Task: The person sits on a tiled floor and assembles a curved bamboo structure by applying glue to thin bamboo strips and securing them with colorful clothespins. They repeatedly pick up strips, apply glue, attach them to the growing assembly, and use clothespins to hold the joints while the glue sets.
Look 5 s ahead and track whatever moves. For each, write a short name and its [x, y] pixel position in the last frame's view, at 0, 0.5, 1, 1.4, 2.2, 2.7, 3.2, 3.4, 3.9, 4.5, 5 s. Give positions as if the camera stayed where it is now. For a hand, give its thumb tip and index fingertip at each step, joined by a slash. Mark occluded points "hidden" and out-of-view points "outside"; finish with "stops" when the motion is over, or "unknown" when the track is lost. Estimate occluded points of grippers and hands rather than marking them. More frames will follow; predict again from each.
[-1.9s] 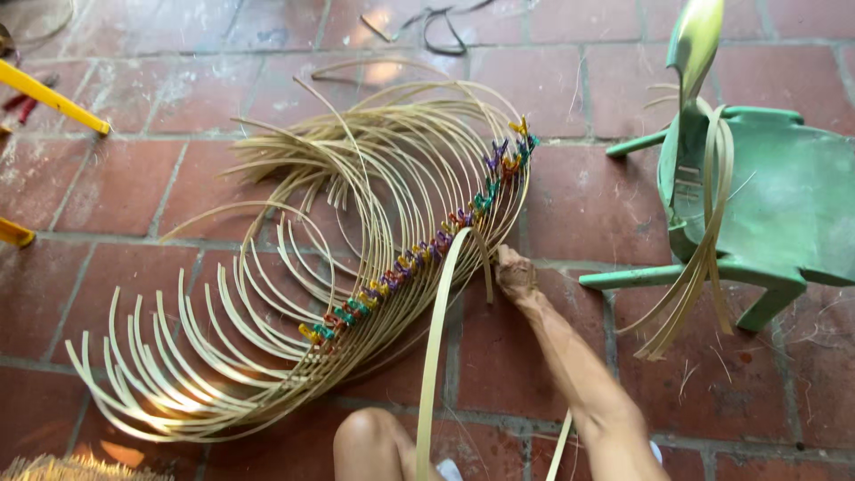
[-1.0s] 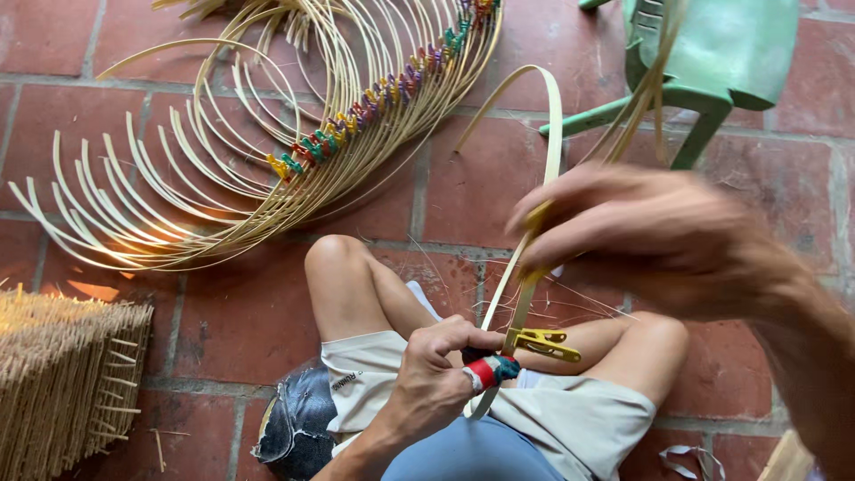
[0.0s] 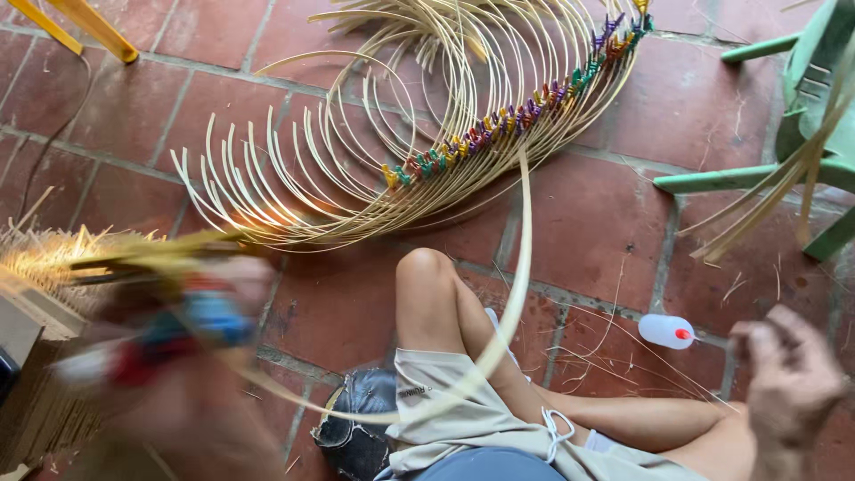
white glue bottle with red nozzle: [665, 331] [665, 331] [665, 331] [673, 336] [755, 342] stops
long spliced bamboo strip: [441, 401] [160, 177] hidden hidden hidden hidden hidden hidden hidden hidden hidden
curved bamboo strip: [808, 154] [808, 154] [808, 154] [808, 154] [808, 154] [813, 121] outside outside [515, 215] [660, 173] [689, 193]
curved bamboo strip: hidden hidden hidden hidden hidden [833, 134] outside outside [457, 288] [607, 319] [544, 273]
yellow clothespin: [187, 247] [317, 101] [385, 182] stops
yellow clothespin: [120, 265] [282, 211] [350, 189] [381, 178] [381, 178] [381, 178] [381, 178] [381, 178] hidden hidden hidden
left hand: [117, 347]/[164, 287] [309, 119]/[314, 105] [366, 181]/[369, 184] [375, 214]/[382, 210] [489, 290]/[499, 295] [494, 284]/[503, 289] [495, 285]/[504, 287] [510, 276]/[524, 283] [555, 58]/[573, 67] [522, 294]/[545, 262] [553, 368]/[566, 334]
right hand: [759, 333]/[765, 326] [659, 401]/[666, 391] [662, 396]/[688, 388] [641, 330]/[690, 320] [686, 370]/[696, 365] [780, 173]/[817, 181] outside [837, 296]/outside [547, 405]/[549, 402] [622, 316]/[623, 312] [677, 320]/[658, 311]

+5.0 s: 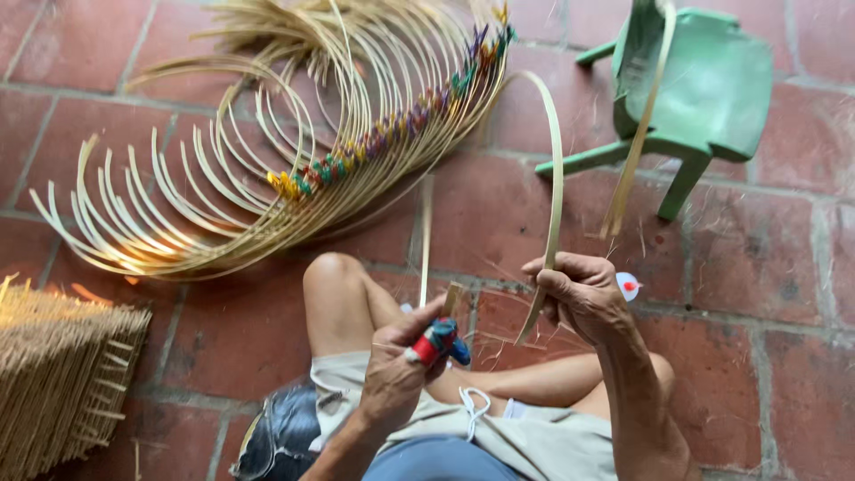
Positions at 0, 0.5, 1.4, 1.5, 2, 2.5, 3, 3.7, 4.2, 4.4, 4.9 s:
white glue bottle with red nozzle: [625, 286] [625, 286] [625, 286] [625, 286] [625, 286] [625, 286] [625, 286] [625, 286] [625, 286] [625, 286] [579, 249]
curved bamboo strip: [556, 174] [499, 155] [512, 167] [515, 168] [530, 149] [494, 191] [509, 195] [514, 207] [480, 225] [484, 227] [504, 229]
curved bamboo strip: [426, 247] [427, 350] [439, 287] [441, 280] [447, 246] [429, 237] [449, 249] [450, 255] [451, 404] [452, 416] [473, 291]
left hand: [444, 330]/[454, 299] [426, 302]/[439, 277] [445, 305]/[457, 281] [444, 305]/[456, 281] [460, 316]/[471, 294] [466, 349]/[471, 309] [469, 354]/[480, 322] [477, 361]/[490, 330] [448, 381]/[460, 343] [452, 396]/[461, 350] [465, 405]/[471, 359]
right hand: [543, 272]/[531, 269] [491, 198]/[483, 197] [499, 207]/[491, 206] [500, 211]/[492, 210] [486, 290]/[493, 254] [484, 329]/[481, 286] [491, 338]/[491, 299] [483, 346]/[494, 343] [567, 317]/[576, 312] [592, 295]/[646, 301] [577, 268]/[626, 258]

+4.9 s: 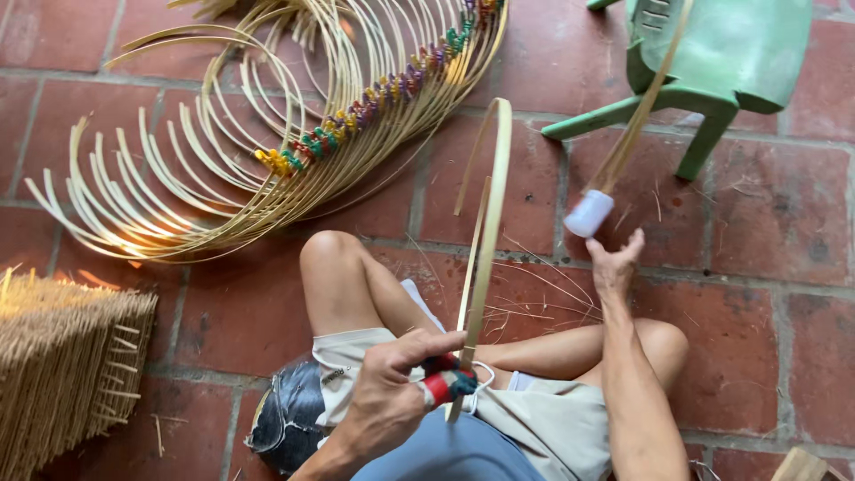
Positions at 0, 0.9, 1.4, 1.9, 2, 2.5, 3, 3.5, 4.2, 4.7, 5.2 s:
white glue bottle with red nozzle: [589, 214] [606, 301] [625, 407] [657, 420] [658, 419] [662, 424] [660, 380] [581, 251] [581, 264] stops
curved bamboo strip: [497, 200] [521, 197] [553, 197] [556, 198] [557, 198] [558, 200] [550, 195] [546, 172] [537, 126] [510, 128] [489, 131]
curved bamboo strip: [470, 267] [465, 256] [448, 259] [446, 260] [447, 259] [450, 261] [449, 254] [456, 240] [439, 244] [440, 250] [441, 257]
left hand: [463, 387]/[469, 339] [477, 370]/[489, 321] [515, 381]/[518, 328] [520, 379]/[520, 324] [520, 377]/[520, 322] [522, 382]/[523, 325] [508, 378]/[510, 320] [485, 359]/[503, 320] [424, 316]/[458, 315] unknown
right hand: [588, 233]/[642, 221] [603, 328]/[627, 291] [649, 427]/[676, 362] [689, 465]/[688, 388] [686, 463]/[683, 386] [685, 475]/[672, 398] [670, 394]/[708, 340] [567, 253]/[598, 240] [463, 213]/[465, 195] [345, 125]/[365, 119] [419, 186]/[424, 197]

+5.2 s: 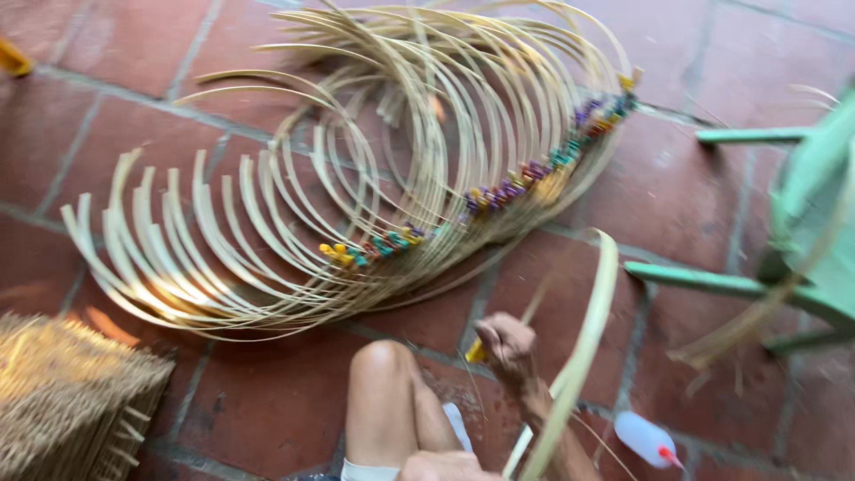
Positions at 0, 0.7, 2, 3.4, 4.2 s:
curved bamboo strip: [597, 307] [646, 449] [644, 446] [707, 439] outside
curved bamboo strip: [518, 448] [574, 478] [569, 471] [557, 448] outside
yellow clothespin: [476, 351] [532, 402] outside outside outside
purple clothespin: hidden hidden [568, 445] outside outside
right hand: [490, 318]/[489, 326] [540, 425]/[554, 402] [610, 461]/[607, 452] outside [601, 452]/[600, 437]

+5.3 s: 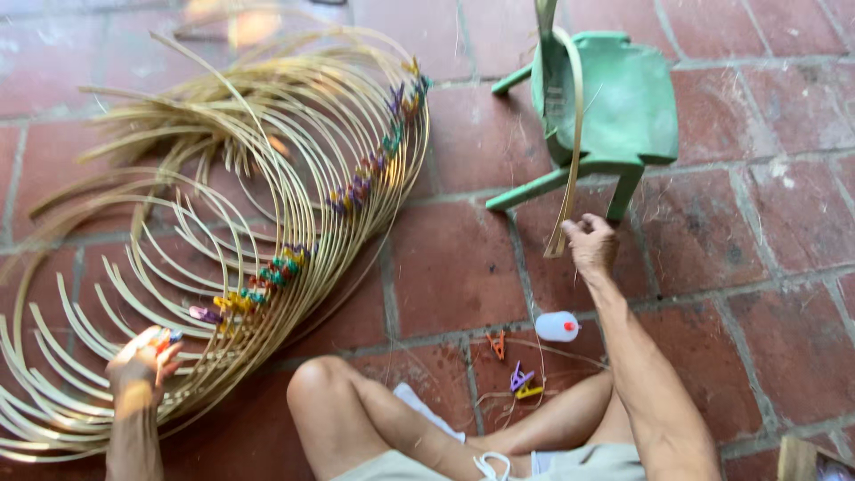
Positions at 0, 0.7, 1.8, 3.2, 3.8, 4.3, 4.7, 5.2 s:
white glue bottle with red nozzle: [557, 326] [557, 326] [557, 326] [557, 326] [557, 326] [551, 315] [575, 339] [627, 418]
curved bamboo strip: [576, 147] [474, 194] [526, 277] [525, 291] [511, 319] [489, 313] [493, 307] [497, 374]
curved bamboo strip: [570, 194] [433, 185] [436, 309] [431, 310] [447, 332] [445, 339] [435, 340] [432, 364]
left hand: [161, 326]/[163, 317] [349, 135]/[394, 146] [441, 394]/[442, 361] [477, 396]/[478, 370] [504, 451]/[495, 406] [489, 443]/[482, 400] [498, 435]/[494, 390] [528, 467]/[517, 409]
right hand: [562, 222]/[578, 214] [517, 378]/[518, 367] [498, 274]/[485, 264] [489, 358]/[478, 301] [506, 424]/[480, 351] [535, 316]/[572, 296] [557, 357]/[581, 303] [638, 426]/[613, 359]

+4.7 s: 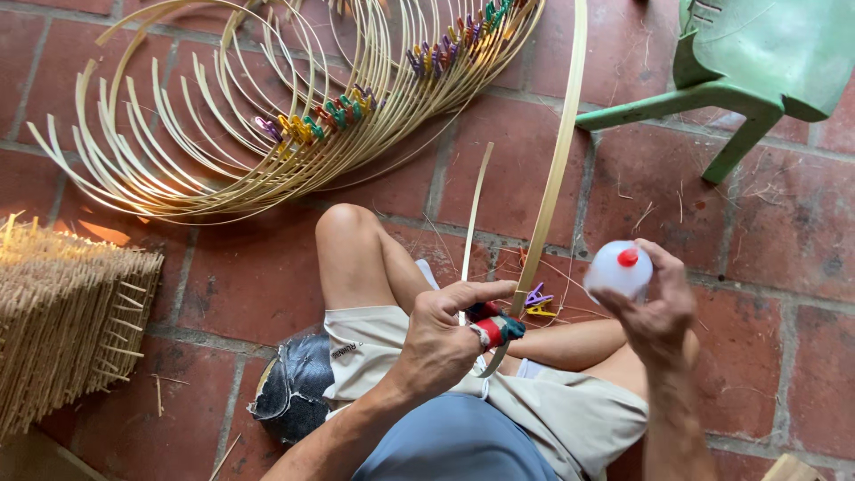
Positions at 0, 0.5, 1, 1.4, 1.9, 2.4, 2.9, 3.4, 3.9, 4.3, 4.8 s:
white glue bottle with red nozzle: [619, 273] [654, 329] [676, 354] [669, 356] [654, 339] [640, 255] [631, 256] [631, 256] [631, 256] [631, 256] hidden
curved bamboo strip: [564, 140] [585, 145] [598, 155] [597, 160] [592, 156] [548, 174] [566, 188] [599, 182] [595, 179] [600, 151] [635, 156]
curved bamboo strip: [473, 220] [463, 233] [464, 239] [463, 237] [465, 235] [493, 247] [505, 243] [492, 237] [488, 239] [486, 230] [484, 239]
purple clothespin: [537, 297] [537, 297] [537, 297] [537, 297] [537, 297] [537, 297] [547, 304] [605, 353] [596, 362] [592, 352] [606, 375]
left hand: [502, 326]/[515, 287] [523, 354]/[534, 303] [538, 369]/[544, 311] [538, 368]/[545, 309] [527, 359]/[535, 309] [492, 358]/[501, 322] [506, 354]/[512, 325] [520, 368]/[530, 331] [515, 367]/[527, 331] [520, 358]/[527, 334] [545, 380]/[550, 356]
right hand: [589, 290]/[639, 245] [654, 362]/[661, 282] [679, 381]/[673, 309] [692, 384]/[662, 305] [665, 358]/[667, 296] [615, 253]/[652, 235] [543, 312]/[545, 299] [595, 376]/[584, 334] [592, 325]/[576, 290] [515, 252]/[528, 245] [554, 337]/[530, 300]

